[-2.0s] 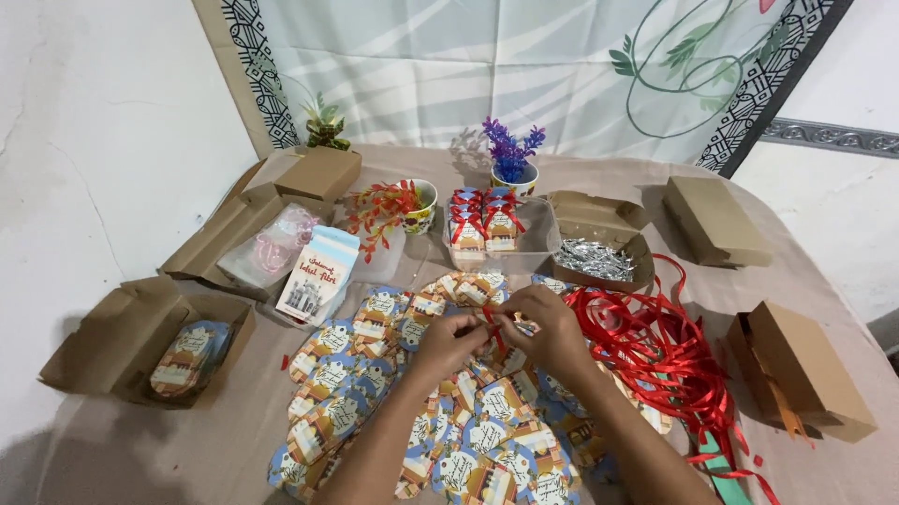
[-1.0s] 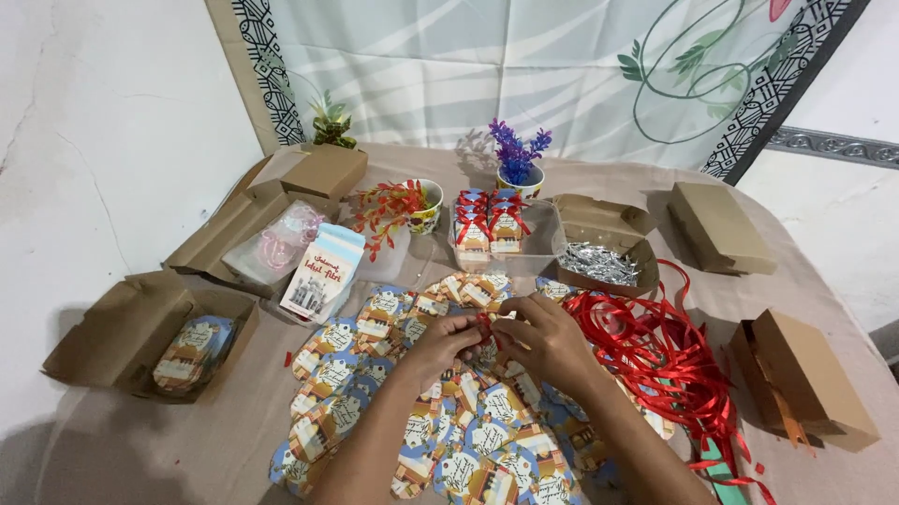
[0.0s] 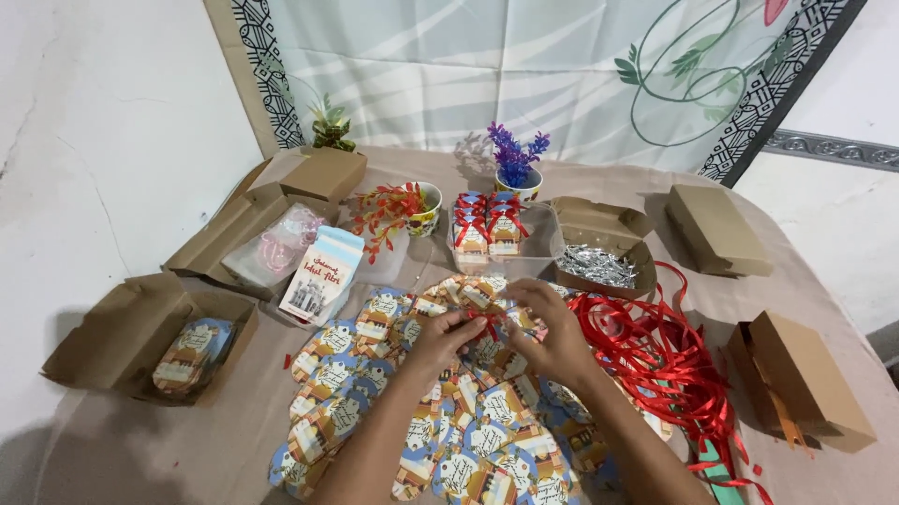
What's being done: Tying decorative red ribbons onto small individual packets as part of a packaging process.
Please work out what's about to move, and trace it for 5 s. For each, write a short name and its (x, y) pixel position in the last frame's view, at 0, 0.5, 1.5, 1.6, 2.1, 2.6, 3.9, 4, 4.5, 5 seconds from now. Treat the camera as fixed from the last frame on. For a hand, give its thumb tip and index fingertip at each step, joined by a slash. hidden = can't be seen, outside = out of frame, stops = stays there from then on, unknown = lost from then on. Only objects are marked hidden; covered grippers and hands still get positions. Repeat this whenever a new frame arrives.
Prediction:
left hand: (486, 322)/(486, 321) (489, 317)/(487, 330) (487, 323)/(489, 327) (487, 326)/(489, 329) (492, 326)/(496, 329) (496, 329)/(497, 332) (488, 329)/(493, 331) (488, 331)/(492, 334) (491, 333)/(494, 335) (494, 339)/(494, 343)
right hand: (506, 325)/(501, 297) (488, 336)/(489, 345) (488, 333)/(489, 328) (488, 328)/(490, 328) (498, 326)/(496, 329) (499, 325)/(498, 330) (489, 340)/(489, 332) (490, 337)/(491, 330) (517, 318)/(511, 317) (622, 254)/(621, 252)

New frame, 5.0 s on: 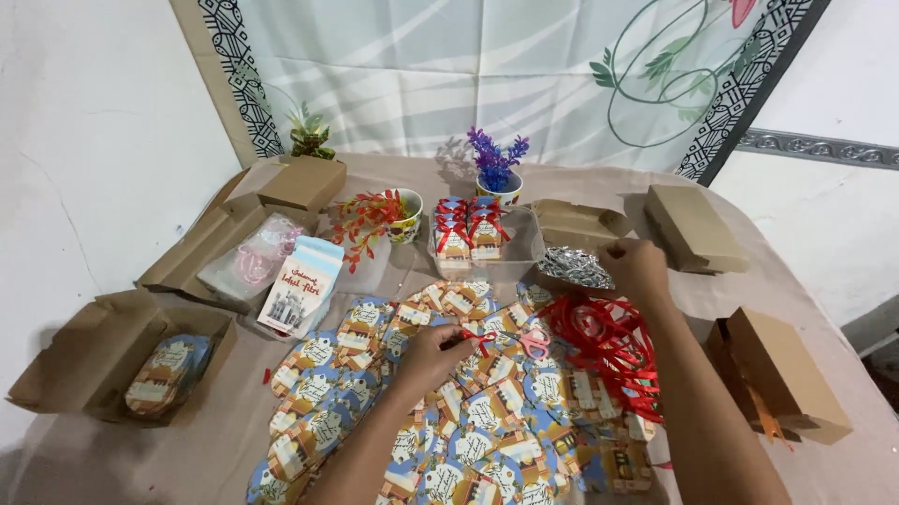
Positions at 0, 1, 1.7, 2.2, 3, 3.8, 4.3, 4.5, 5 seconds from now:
small red ribbon bow: (479, 339) (493, 304) (502, 292) (496, 291) (491, 299) (486, 295) (486, 298) stops
silver twist tie: hidden (608, 213) (510, 279) (507, 295) (510, 331) (483, 308) (483, 309) (481, 310) (485, 297)
left hand: (476, 346)/(476, 350) (486, 312)/(490, 318) (500, 298)/(503, 297) (493, 297)/(494, 295) (489, 300)/(488, 300) (489, 296)/(485, 300) (488, 297)/(484, 301) (486, 297)/(481, 302) (489, 308)/(485, 311)
right hand: (602, 256)/(602, 254) (599, 221)/(605, 218) (513, 288)/(513, 264) (510, 298)/(517, 278) (498, 315)/(497, 299) (484, 313)/(485, 308) (479, 312)/(480, 307) (477, 314)/(478, 310) (486, 305)/(487, 295)

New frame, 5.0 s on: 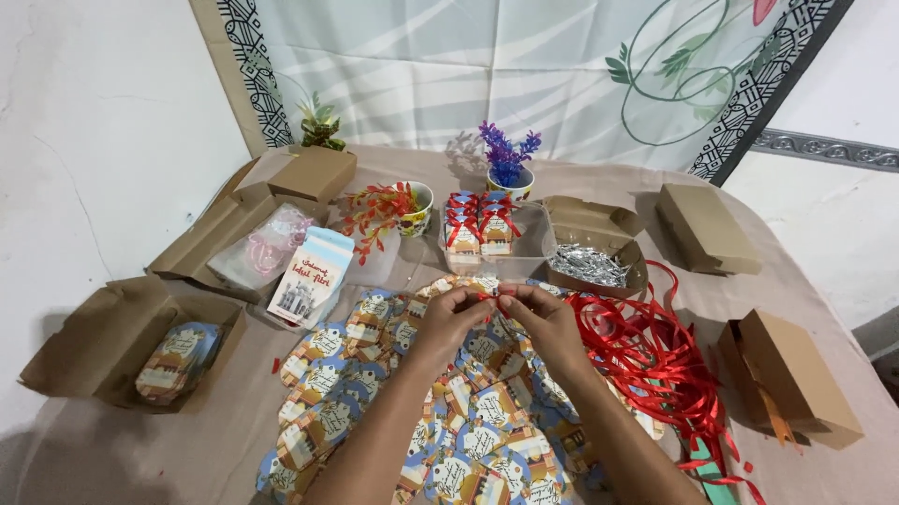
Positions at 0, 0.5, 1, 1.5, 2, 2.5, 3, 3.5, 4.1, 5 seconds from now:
small red ribbon bow: (492, 297) (498, 300) (495, 299) (494, 296) (493, 297) (469, 287) (468, 293) (490, 298) (494, 307) (489, 310)
silver twist tie: (496, 292) (499, 301) (495, 303) (494, 304) (494, 304) (480, 308) (479, 307) (500, 318) (497, 305) (493, 307)
left hand: (500, 304)/(496, 306) (497, 309)/(499, 307) (494, 304)/(496, 301) (489, 296)/(487, 298) (491, 296)/(486, 303) (468, 290)/(466, 300) (474, 297)/(468, 303) (498, 298)/(491, 305) (493, 306)/(490, 311) (490, 308)/(488, 312)
right hand: (497, 300)/(498, 290) (499, 302)/(497, 298) (497, 306)/(493, 298) (493, 316)/(496, 328) (493, 320)/(493, 327) (486, 323)/(495, 305) (486, 314)/(486, 315) (504, 313)/(506, 285) (498, 310)/(497, 300) (500, 313)/(495, 302)

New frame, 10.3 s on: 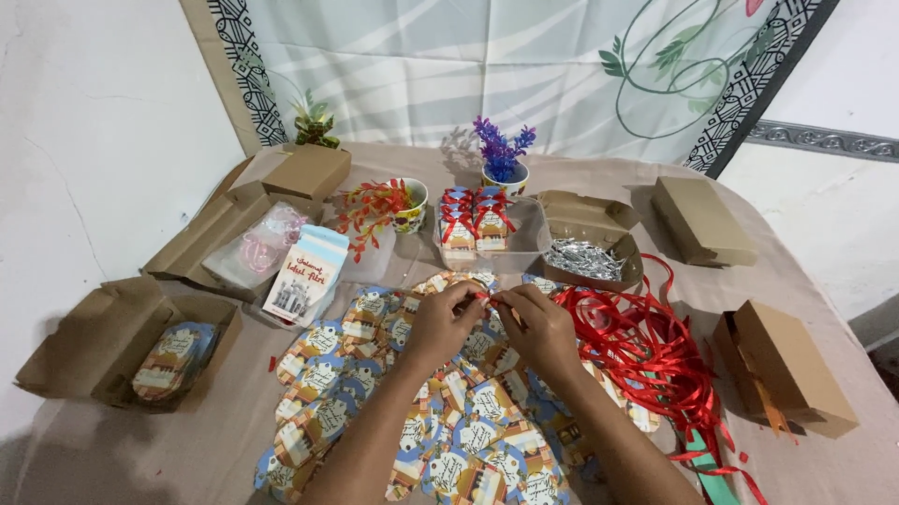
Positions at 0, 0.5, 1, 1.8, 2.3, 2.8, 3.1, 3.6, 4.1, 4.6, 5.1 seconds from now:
small red ribbon bow: (486, 297) (492, 303) (485, 297) (495, 296) (500, 308) (503, 307) (492, 314) (490, 317) (484, 325) (488, 309) (487, 299)
left hand: (482, 300)/(490, 305) (483, 301)/(487, 301) (484, 301)/(486, 303) (492, 303)/(495, 303) (491, 307)/(500, 299) (494, 307)/(492, 302) (479, 299)/(479, 310) (472, 281)/(485, 308) (485, 305)/(484, 318) (471, 283)/(480, 313) (487, 303)/(487, 312)
right hand: (501, 303)/(495, 296) (499, 306)/(496, 302) (501, 302)/(493, 298) (494, 303)/(496, 311) (508, 313)/(513, 313) (506, 315)/(512, 317) (501, 318)/(506, 321) (503, 321)/(505, 323) (492, 325)/(493, 328) (499, 314)/(499, 319) (497, 310)/(493, 302)

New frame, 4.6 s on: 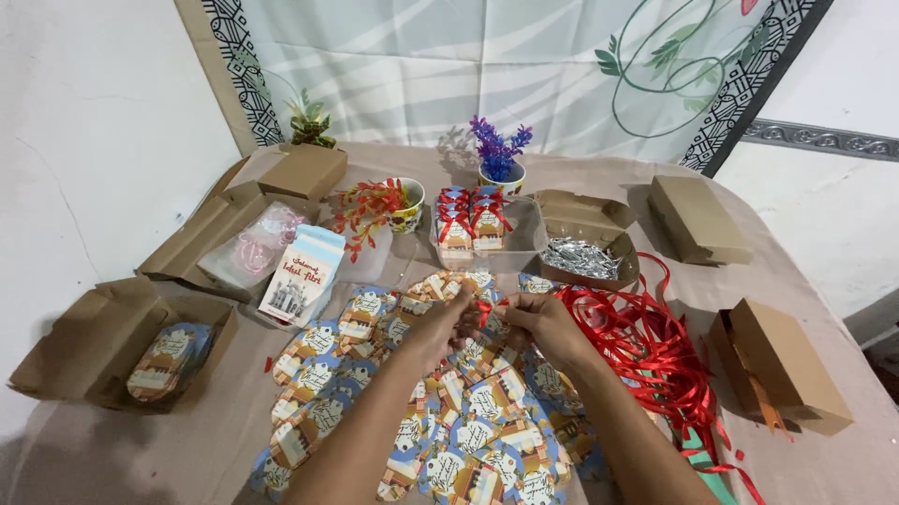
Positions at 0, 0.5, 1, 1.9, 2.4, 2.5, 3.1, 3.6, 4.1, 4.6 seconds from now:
silver twist tie: (487, 302) (485, 297) (487, 297) (480, 298) (479, 298) (479, 298) (485, 296) (490, 294) (509, 292) (594, 268)
left hand: (469, 283)/(478, 313) (485, 303)/(485, 312) (495, 311)/(487, 312) (482, 304)/(486, 313) (481, 301)/(481, 312) (482, 301)/(483, 313) (486, 309)/(487, 312) (488, 315)/(488, 314) (492, 317)/(493, 320) (486, 313)/(488, 318)
right hand: (497, 314)/(497, 319) (495, 310)/(491, 302) (492, 310)/(494, 317) (486, 308)/(487, 311) (488, 310)/(487, 313) (491, 310)/(489, 311) (497, 300)/(495, 303) (486, 309)/(493, 287) (514, 289)/(516, 290) (589, 265)/(589, 268)

